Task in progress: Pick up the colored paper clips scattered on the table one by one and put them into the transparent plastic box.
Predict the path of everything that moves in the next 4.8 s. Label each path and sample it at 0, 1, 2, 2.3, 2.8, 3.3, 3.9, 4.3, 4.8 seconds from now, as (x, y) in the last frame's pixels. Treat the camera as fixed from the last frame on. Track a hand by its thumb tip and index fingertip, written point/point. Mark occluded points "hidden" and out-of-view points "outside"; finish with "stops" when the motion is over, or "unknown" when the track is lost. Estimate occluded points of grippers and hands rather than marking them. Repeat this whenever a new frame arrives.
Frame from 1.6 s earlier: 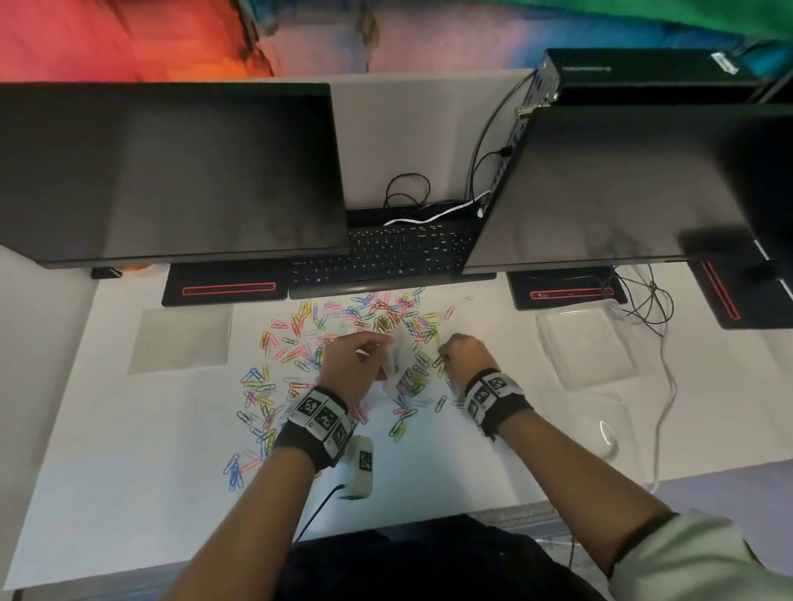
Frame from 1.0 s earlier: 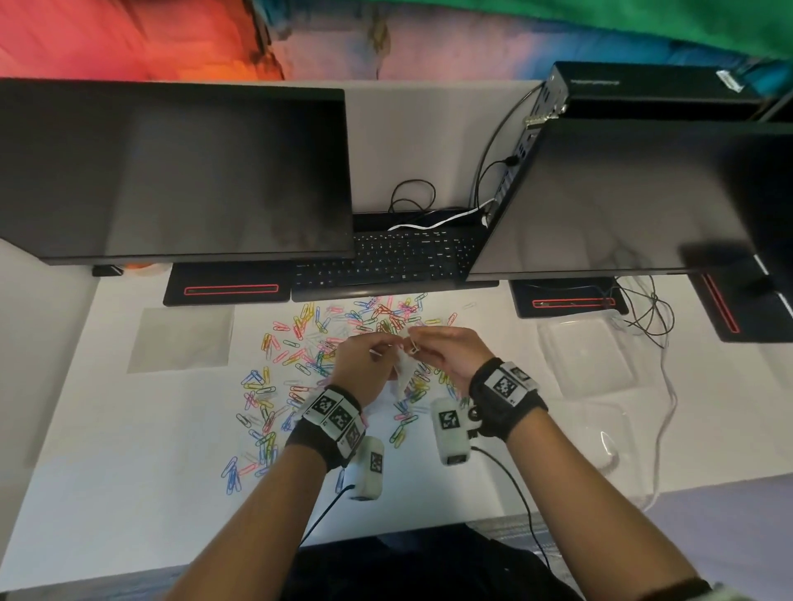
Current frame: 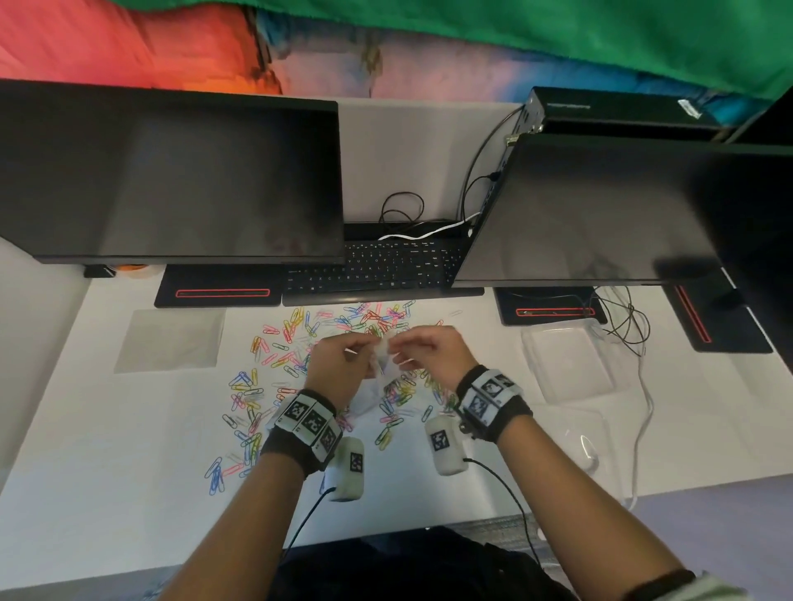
small clear plastic bag: (374, 377) (366, 368) (385, 376) (367, 360) (330, 358) (348, 356) (368, 367) (367, 374) (359, 358)
left hand: (368, 347)/(377, 340) (351, 349)/(360, 344) (383, 351)/(394, 348) (351, 337)/(361, 331) (313, 337)/(323, 333) (331, 344)/(342, 340) (358, 344)/(368, 341) (359, 347)/(372, 341) (339, 346)/(349, 340)
right hand: (402, 346)/(392, 343) (427, 364)/(420, 359) (396, 353)/(388, 362) (425, 310)/(421, 306) (383, 321)/(395, 303) (398, 336)/(401, 334) (375, 358)/(370, 344) (375, 353)/(366, 353) (401, 334)/(384, 331)

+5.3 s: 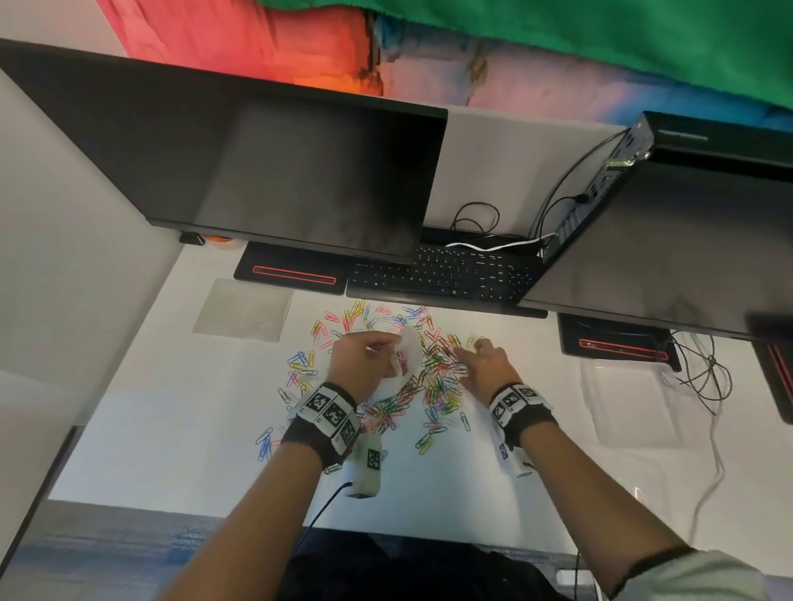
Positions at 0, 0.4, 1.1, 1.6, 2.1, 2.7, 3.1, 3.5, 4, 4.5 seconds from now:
small clear plastic bag: (404, 361) (410, 362) (420, 377) (419, 383) (400, 367) (399, 371) (407, 373) (417, 380) (421, 379) (403, 360)
left hand: (387, 345)/(399, 341) (396, 346)/(407, 342) (416, 354)/(424, 351) (414, 359)/(425, 355) (384, 342)/(396, 337) (384, 352)/(395, 348) (393, 355)/(406, 350) (412, 357)/(425, 355) (412, 352)/(424, 349) (386, 341)/(398, 335)
right hand: (463, 377)/(457, 348) (485, 365)/(484, 361) (432, 369)/(427, 361) (428, 373)/(422, 384) (480, 427)/(500, 366) (456, 381)/(450, 375) (472, 372)/(476, 361) (430, 368)/(430, 354) (440, 358)/(425, 354) (495, 347)/(507, 328)

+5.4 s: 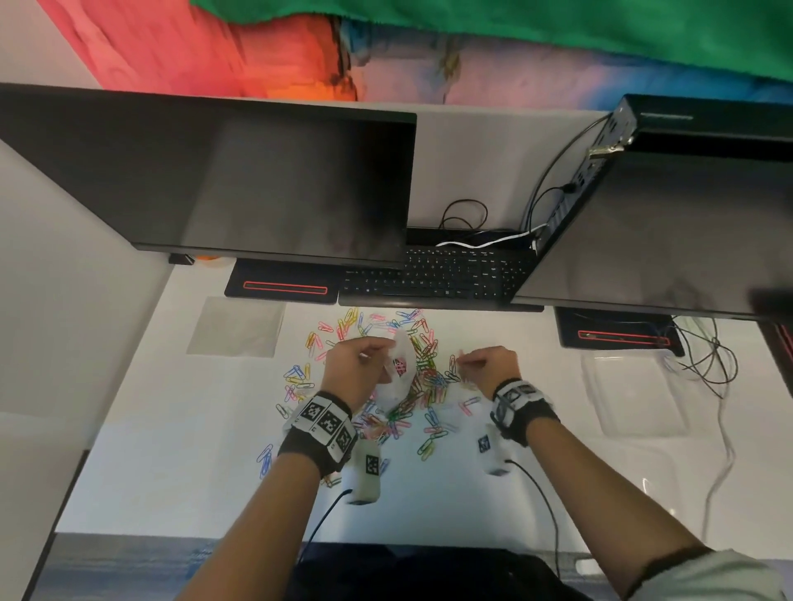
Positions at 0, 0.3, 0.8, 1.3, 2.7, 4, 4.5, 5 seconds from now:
small clear plastic bag: (396, 371) (408, 373) (416, 386) (418, 385) (385, 380) (394, 393) (385, 378) (379, 378)
left hand: (381, 351)/(392, 346) (395, 354)/(407, 350) (413, 360)/(428, 358) (412, 362)/(425, 358) (365, 359)/(378, 354) (388, 359)/(400, 354) (365, 358)/(378, 350) (356, 358)/(368, 351)
right hand: (463, 364)/(460, 359) (456, 347)/(451, 339) (421, 374)/(411, 369) (435, 367)/(420, 366) (449, 373)/(446, 369) (417, 367)/(398, 367) (454, 445)/(474, 380) (441, 393)/(428, 387)

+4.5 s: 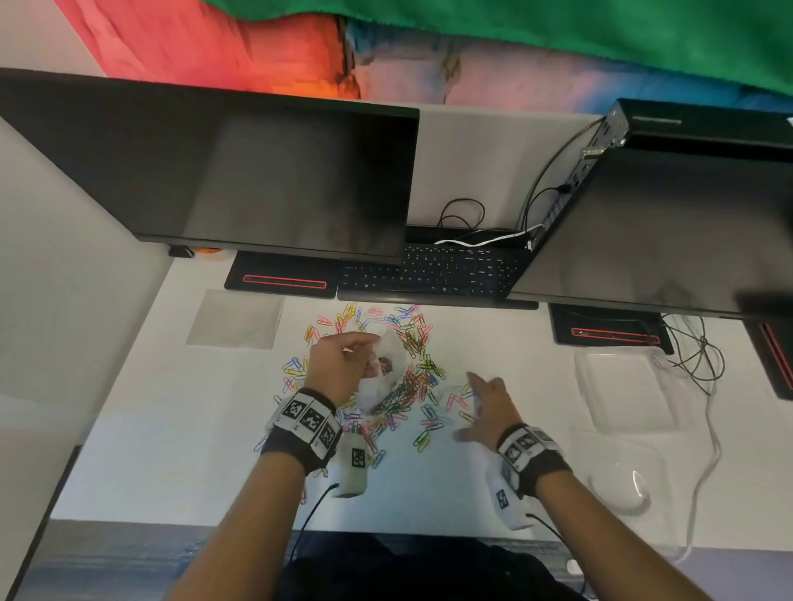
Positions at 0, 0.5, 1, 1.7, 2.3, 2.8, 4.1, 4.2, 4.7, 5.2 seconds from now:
small clear plastic bag: (383, 368) (377, 368) (395, 372) (396, 386) (366, 361) (357, 374) (362, 363) (363, 348) (355, 342) (367, 339)
left hand: (364, 348)/(377, 341) (355, 349)/(367, 342) (381, 355)/(394, 349) (391, 361)/(403, 358) (340, 339)/(355, 335) (339, 354)/(349, 351) (351, 341)/(364, 342) (344, 333)/(358, 329) (335, 330)/(348, 326) (347, 335)/(360, 329)
right hand: (450, 437)/(470, 374) (437, 386)/(424, 381) (450, 348)/(444, 347) (412, 369)/(403, 381) (427, 447)/(432, 373) (417, 396)/(413, 378) (401, 351)/(381, 349) (431, 341)/(418, 334) (405, 353)/(394, 340) (412, 323)/(409, 318)

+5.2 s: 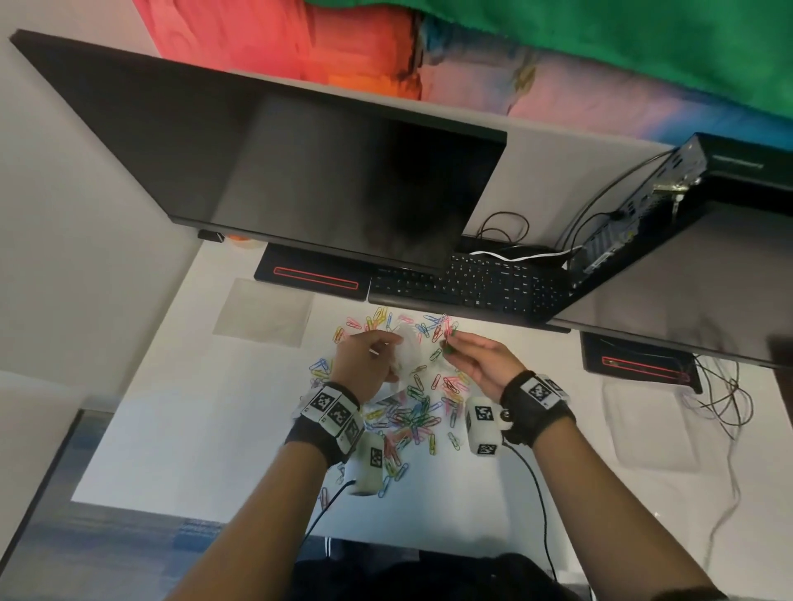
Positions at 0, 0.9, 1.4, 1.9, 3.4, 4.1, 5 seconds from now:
small clear plastic bag: (405, 354) (405, 381) (401, 372) (407, 378) (399, 363) (392, 362) (405, 373)
left hand: (386, 348)/(399, 343) (396, 355)/(408, 351) (384, 362)/(396, 356) (392, 371)/(403, 365) (381, 352)/(392, 347) (371, 351)/(385, 348) (394, 352)/(406, 350)
right hand: (452, 342)/(446, 334) (423, 363)/(403, 369) (437, 394)/(444, 372) (456, 407)/(446, 395) (449, 386)/(472, 366) (423, 375)/(427, 361) (411, 358)/(404, 350)

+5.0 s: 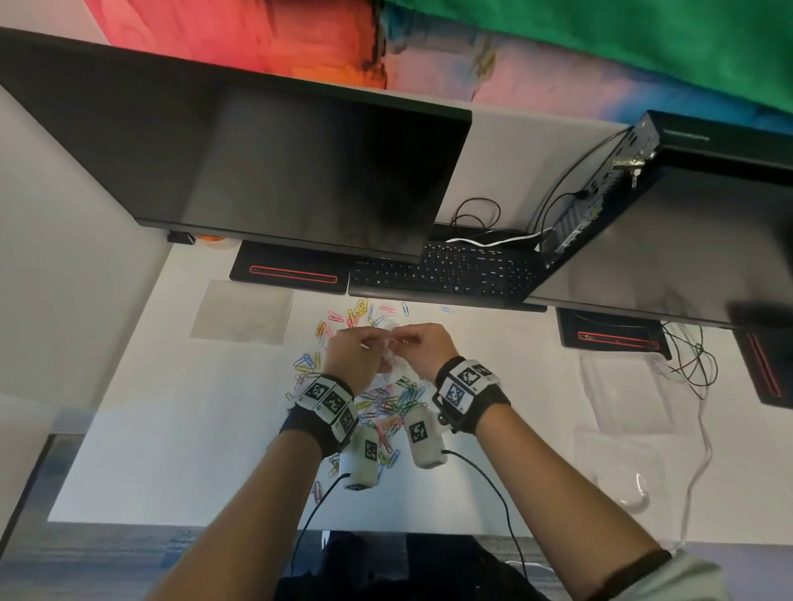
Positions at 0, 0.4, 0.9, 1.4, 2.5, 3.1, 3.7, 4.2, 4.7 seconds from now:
small clear plastic bag: (390, 359) (386, 356) (326, 351) (327, 349) (347, 368) (344, 356) (348, 363) (353, 355) (356, 375)
bunch of colored paper clips: hidden hidden hidden hidden hidden hidden (400, 362) (380, 344) hidden
left hand: (377, 339)/(390, 337) (371, 340)/(384, 335) (305, 336)/(319, 330) (305, 342)/(321, 337) (333, 350)/(351, 348) (319, 344)/(336, 340) (322, 353)/(341, 349) (329, 342)/(347, 340) (345, 353)/(360, 350)
right hand: (395, 344)/(387, 337) (407, 342)/(388, 347) (397, 319)/(410, 301) (398, 340)/(389, 339) (359, 357)/(345, 360) (420, 333)/(408, 323) (412, 368)/(398, 363) (383, 339)/(379, 329) (358, 370)/(355, 358)

